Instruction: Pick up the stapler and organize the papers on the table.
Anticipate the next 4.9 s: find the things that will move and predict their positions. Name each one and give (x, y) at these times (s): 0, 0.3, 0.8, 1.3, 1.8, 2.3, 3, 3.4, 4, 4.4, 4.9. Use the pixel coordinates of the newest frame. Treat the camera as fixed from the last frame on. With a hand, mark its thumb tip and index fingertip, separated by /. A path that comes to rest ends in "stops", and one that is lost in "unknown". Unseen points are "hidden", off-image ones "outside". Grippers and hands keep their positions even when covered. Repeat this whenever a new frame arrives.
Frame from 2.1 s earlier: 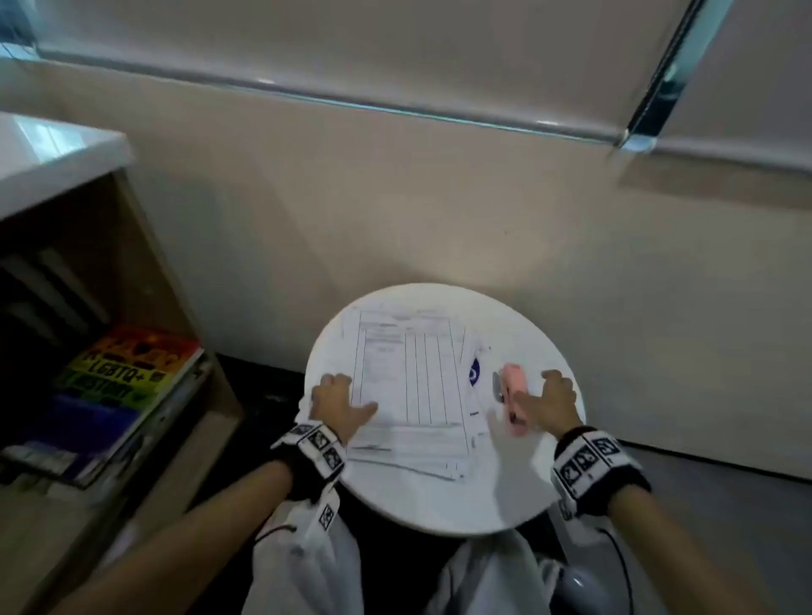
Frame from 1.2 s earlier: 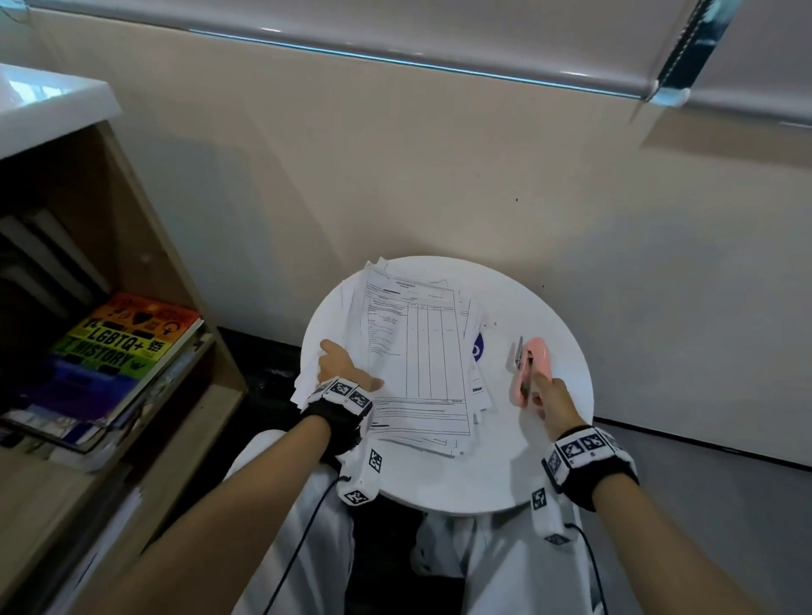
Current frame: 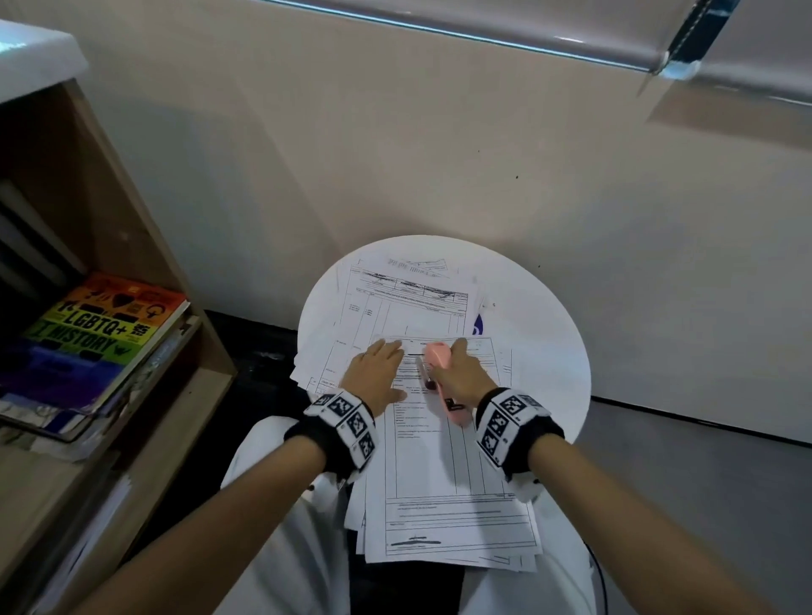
pink stapler: (444, 378) (427, 350) (425, 335) (497, 358) (486, 361) (482, 347) (539, 354) (592, 405) outside outside outside
left hand: (406, 389)/(403, 343) (405, 395)/(408, 344) (406, 394)/(411, 345) (441, 385)/(412, 342) (462, 406)/(466, 360) (463, 410)/(465, 361) (512, 353)/(517, 357) (554, 381)/(557, 382) (614, 564)/(612, 564) (610, 548)/(621, 547) (625, 499)/(626, 484)
right hand: (429, 364)/(448, 350) (421, 350)/(434, 332) (414, 335)/(432, 325) (481, 352)/(497, 344) (481, 362)/(493, 349) (475, 352)/(487, 338) (543, 347)/(546, 330) (597, 405)/(598, 380) outside outside outside

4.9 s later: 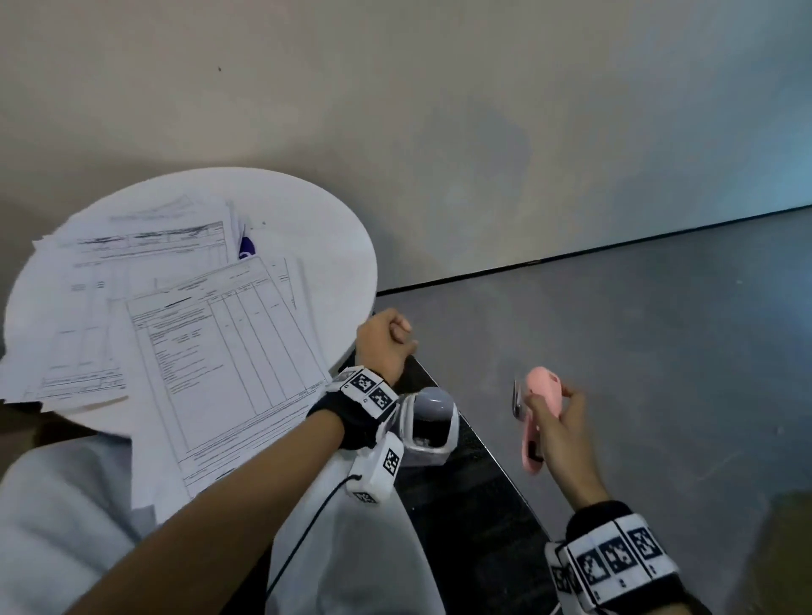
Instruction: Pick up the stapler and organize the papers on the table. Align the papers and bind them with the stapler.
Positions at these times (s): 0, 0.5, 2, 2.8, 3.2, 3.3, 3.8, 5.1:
pink stapler: (539, 413) (281, 309) (292, 270) (240, 173) (245, 206) (228, 183) outside outside
set of printed forms with blank columns: (226, 374) (233, 375) (247, 379) (17, 144) (102, 209) (58, 177) (40, 184) outside
left hand: (418, 347)/(411, 334) (197, 361)/(116, 365) (173, 338)/(155, 321) outside (7, 178)/(2, 163) outside outside outside
right hand: (527, 393)/(547, 387) (268, 335)/(277, 317) (275, 295)/(294, 262) (185, 229)/(206, 156) (173, 250)/(261, 185) (155, 235)/(227, 148) outside outside

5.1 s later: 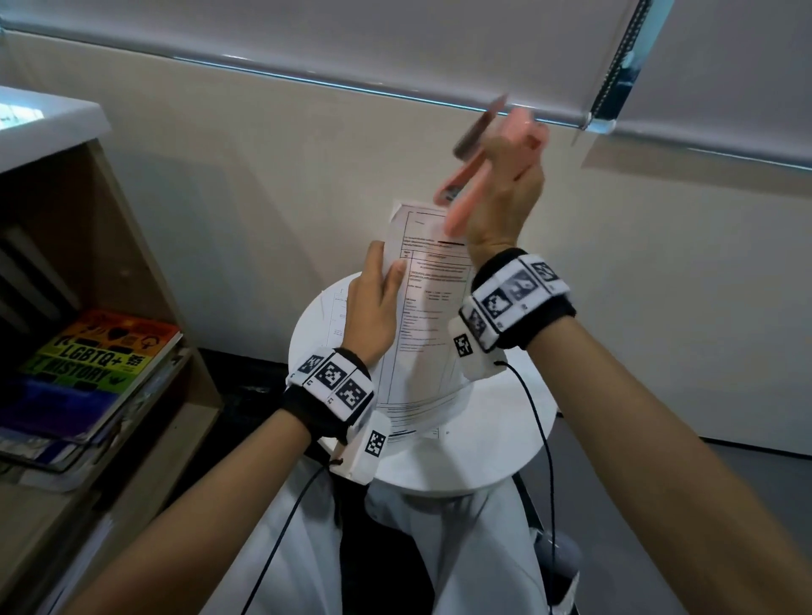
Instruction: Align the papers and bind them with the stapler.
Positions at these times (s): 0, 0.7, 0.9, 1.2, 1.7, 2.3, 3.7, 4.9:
pink stapler: (490, 171) (562, 387) (576, 375) (547, 354) (510, 355) (509, 404) (415, 380) (404, 376)
set of printed forms with blank columns: (429, 314) (502, 405) (524, 391) (508, 373) (474, 366) (482, 354) stops
set of printed forms with scribbled header: (332, 323) (332, 323) (332, 323) (393, 351) (364, 345) (361, 350) (394, 439) (392, 434)
loose stack of papers: (327, 342) (327, 342) (327, 342) (338, 313) (298, 341) (287, 345) stops
left hand: (402, 255)/(400, 260) (384, 349)/(350, 334) (371, 376)/(314, 363) (363, 378)/(312, 347) (387, 420)/(382, 383) (381, 403)/(382, 401) (380, 434)/(382, 360) (382, 434)/(377, 357)
right hand: (480, 134)/(481, 137) (547, 363)/(541, 375) (556, 356)/(559, 365) (531, 343)/(536, 353) (488, 337)/(495, 360) (491, 386)/(491, 398) (401, 368)/(416, 358) (396, 369)/(412, 354)

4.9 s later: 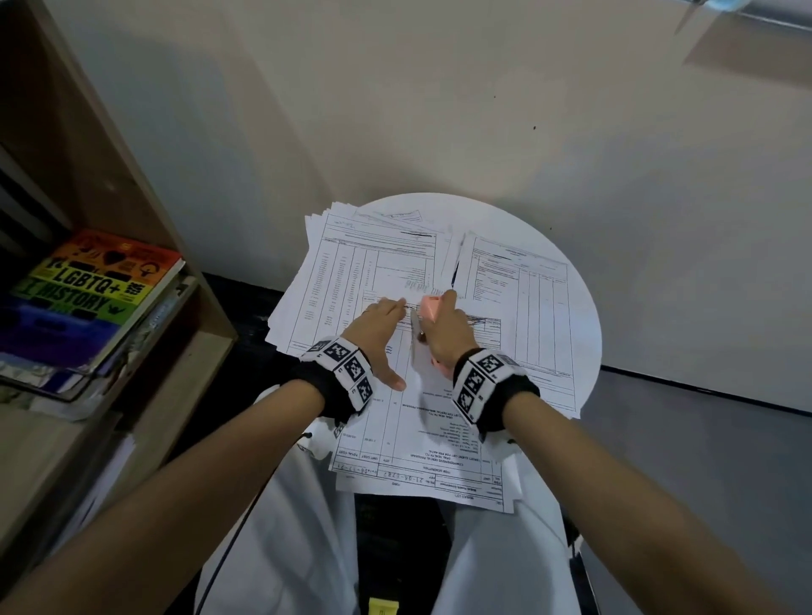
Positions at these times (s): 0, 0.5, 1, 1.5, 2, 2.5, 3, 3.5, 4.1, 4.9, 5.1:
pink stapler: (430, 323) (425, 303) (426, 293) (473, 315) (491, 324) (497, 329) (493, 325) (487, 318) (486, 305) (587, 374) (671, 452)
left hand: (404, 386)/(401, 300) (406, 386)/(406, 306) (405, 386)/(412, 307) (427, 348)/(412, 302) (456, 365)/(462, 319) (455, 366)/(470, 323) (455, 369)/(466, 321) (455, 368)/(466, 319) (457, 368)/(466, 320) (561, 368)/(551, 356) (632, 415)/(626, 408)
right hand: (422, 316)/(440, 298) (415, 308)/(433, 288) (417, 294)/(438, 283) (465, 314)/(481, 306) (483, 328)/(498, 315) (488, 329)/(507, 319) (485, 325)/(501, 316) (481, 321)/(501, 306) (481, 304)/(502, 294) (575, 369)/(595, 349) (654, 440)/(676, 426)

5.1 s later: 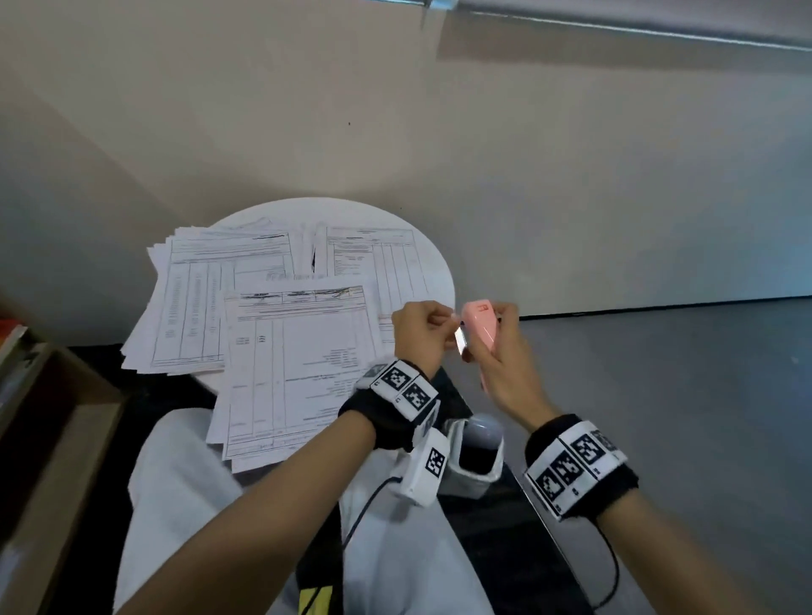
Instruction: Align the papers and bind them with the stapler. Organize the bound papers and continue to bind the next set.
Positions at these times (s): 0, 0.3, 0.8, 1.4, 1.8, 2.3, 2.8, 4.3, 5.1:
pink stapler: (478, 332) (603, 413) (650, 534) (591, 451) (393, 313) (367, 311) (374, 318) (376, 228) (362, 234)
set of printed forms with scribbled header: (302, 368) (302, 368) (302, 368) (302, 368) (311, 364) (314, 363) (323, 361) (278, 238) (293, 234)
left hand: (455, 319)/(452, 316) (518, 375)/(531, 381) (485, 429)/(486, 429) (500, 341)/(503, 346) (294, 335)/(234, 324) (286, 347)/(225, 328) (279, 345)/(265, 332) (220, 196)/(87, 125) (228, 213)/(231, 208)
right hand: (464, 327)/(477, 312) (594, 408)/(604, 388) (641, 519)/(654, 500) (583, 441)/(597, 424) (374, 340)/(382, 327) (344, 329)/(371, 300) (355, 336)/(375, 312) (336, 258)/(379, 195) (332, 267)/(354, 199)

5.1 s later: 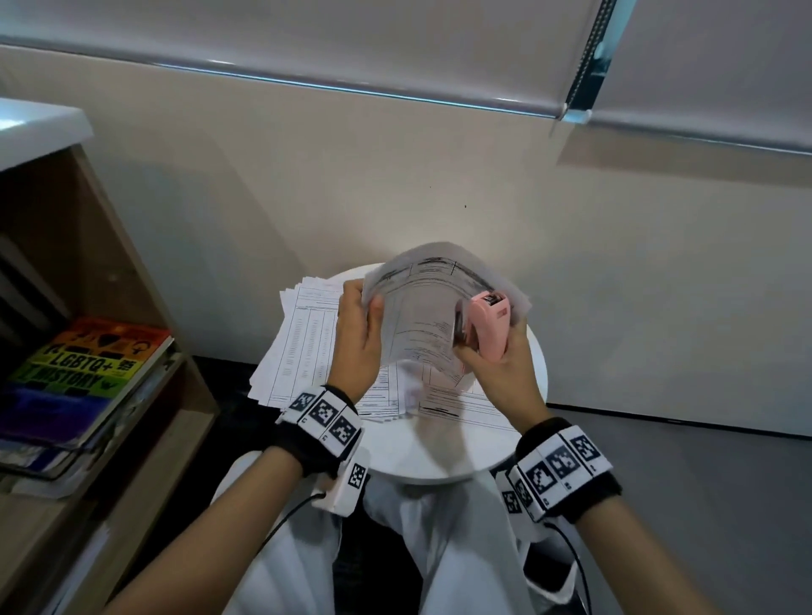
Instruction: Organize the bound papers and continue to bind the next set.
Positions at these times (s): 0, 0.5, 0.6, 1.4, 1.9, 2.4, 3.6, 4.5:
pink stapler: (488, 326) (575, 240) (565, 209) (424, 182) (545, 229) (542, 363) (488, 409) (409, 369)
set of printed forms with scribbled header: (429, 317) (424, 304) (425, 305) (415, 325) (414, 325) (481, 364) (458, 345) (458, 345)
set of printed forms with filled tables: (308, 349) (308, 349) (308, 349) (308, 349) (308, 349) (308, 349) (331, 340) (363, 418)
left hand: (379, 292)/(382, 287) (366, 267)/(367, 269) (367, 267)/(367, 275) (380, 261)/(383, 269) (357, 282)/(346, 267) (347, 351)/(322, 334) (312, 377)/(305, 366) (361, 396)/(352, 360)
right hand: (455, 350)/(487, 294) (523, 231)/(552, 219) (534, 178)/(549, 178) (394, 159)/(388, 182) (522, 200)/(538, 193) (527, 347)/(524, 352) (467, 396)/(471, 412) (394, 368)/(400, 365)

